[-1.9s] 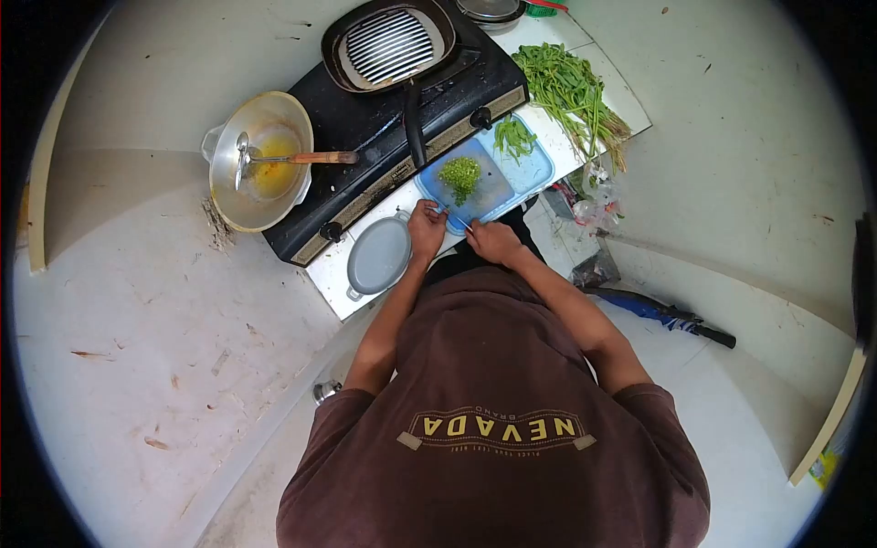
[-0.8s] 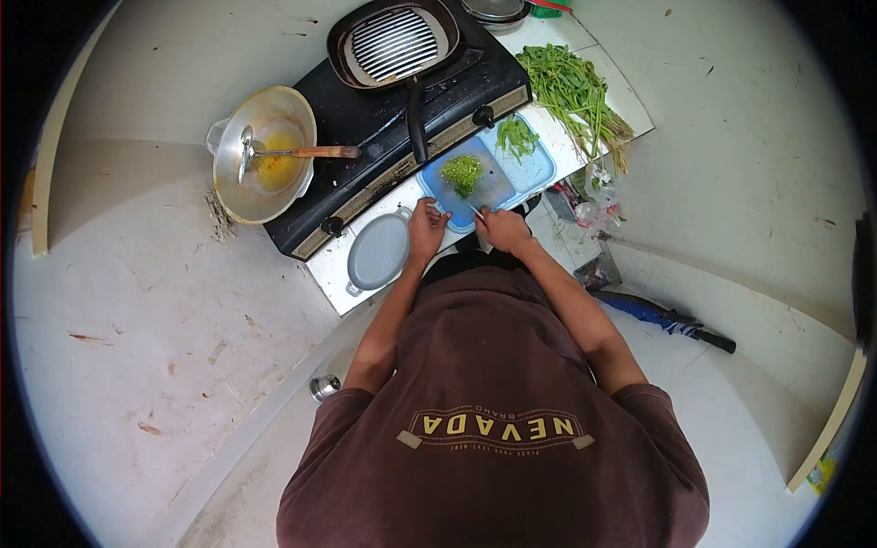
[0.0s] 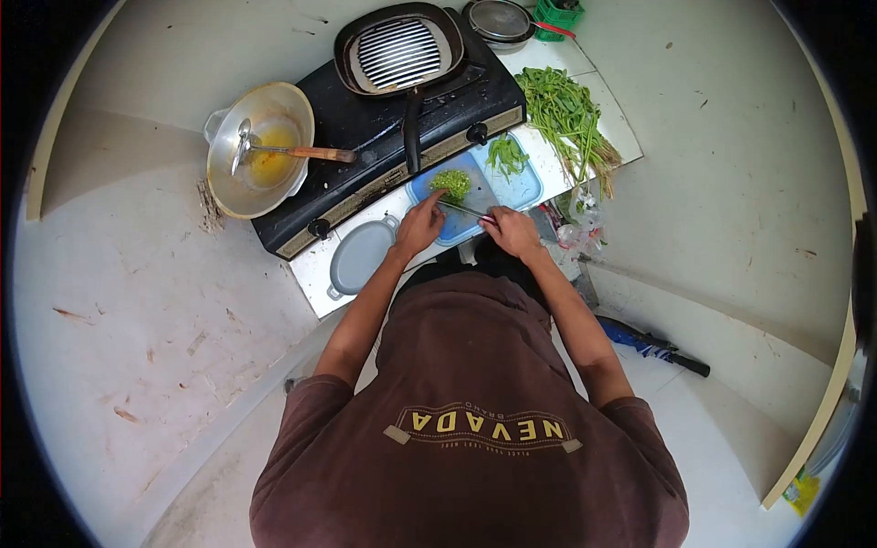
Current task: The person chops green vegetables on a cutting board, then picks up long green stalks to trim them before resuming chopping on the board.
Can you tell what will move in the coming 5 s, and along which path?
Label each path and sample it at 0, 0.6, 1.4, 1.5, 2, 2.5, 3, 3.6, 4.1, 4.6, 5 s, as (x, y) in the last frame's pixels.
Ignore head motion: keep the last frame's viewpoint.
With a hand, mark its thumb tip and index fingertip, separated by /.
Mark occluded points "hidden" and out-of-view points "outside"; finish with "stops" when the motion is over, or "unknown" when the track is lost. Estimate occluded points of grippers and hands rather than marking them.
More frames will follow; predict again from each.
red-handled kitchen knife: (471, 212) (462, 191) (476, 192) (481, 191) (548, 195) (567, 211) (567, 213) (569, 209) (570, 207) (567, 192) (567, 156)
leafy green stalk: hidden hidden hidden hidden hidden hidden hidden hidden (515, 149) (510, 151) (513, 170)
left hand: (442, 217)/(443, 191) (428, 226)/(420, 202) (450, 217)/(437, 191) (449, 216)/(436, 191) (481, 187)/(481, 176) (496, 169)/(488, 166) (503, 166)/(493, 167) (510, 165)/(519, 158) (516, 158)/(518, 156) (519, 145)/(519, 142) (528, 162)/(528, 160)
right hand: (483, 222)/(493, 219) (480, 195)/(487, 189) (497, 198)/(503, 190) (502, 197)/(509, 191) (551, 204)/(558, 205) (567, 218)/(570, 221) (565, 221)/(570, 226) (567, 217)/(572, 222) (567, 215)/(571, 219) (565, 203)/(568, 208) (562, 178)/(559, 182)

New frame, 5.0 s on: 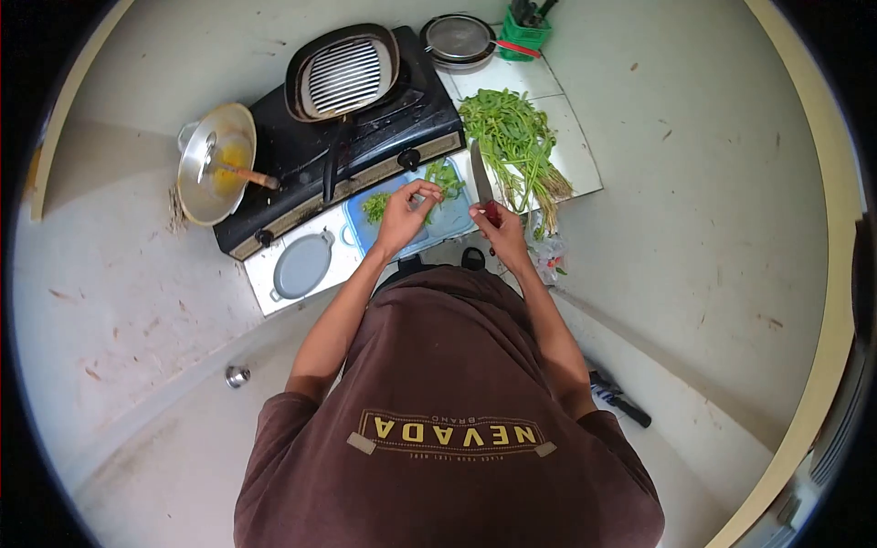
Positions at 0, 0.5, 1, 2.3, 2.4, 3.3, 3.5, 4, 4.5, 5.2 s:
red-handled kitchen knife: (484, 189) (412, 227) (383, 246) (375, 238) (386, 232) (393, 242) (391, 241) (393, 239) (386, 241) (387, 242)
leafy green stalk: (419, 203) (398, 278) (368, 292) (351, 247) (355, 244) (367, 241) (369, 241) hidden hidden hidden
left hand: (435, 196)/(438, 192) (408, 271)/(408, 271) (377, 286)/(376, 284) (357, 246)/(358, 241) (360, 242)/(361, 237) stops
right hand: (472, 213)/(473, 216) (419, 260)/(419, 254) (393, 276)/(393, 273) (386, 251)/(396, 249) (397, 248)/(406, 246) (406, 254)/(420, 250) (406, 253)/(418, 249) (407, 254)/(418, 247) (393, 250)/(405, 246) (395, 251)/(406, 245)

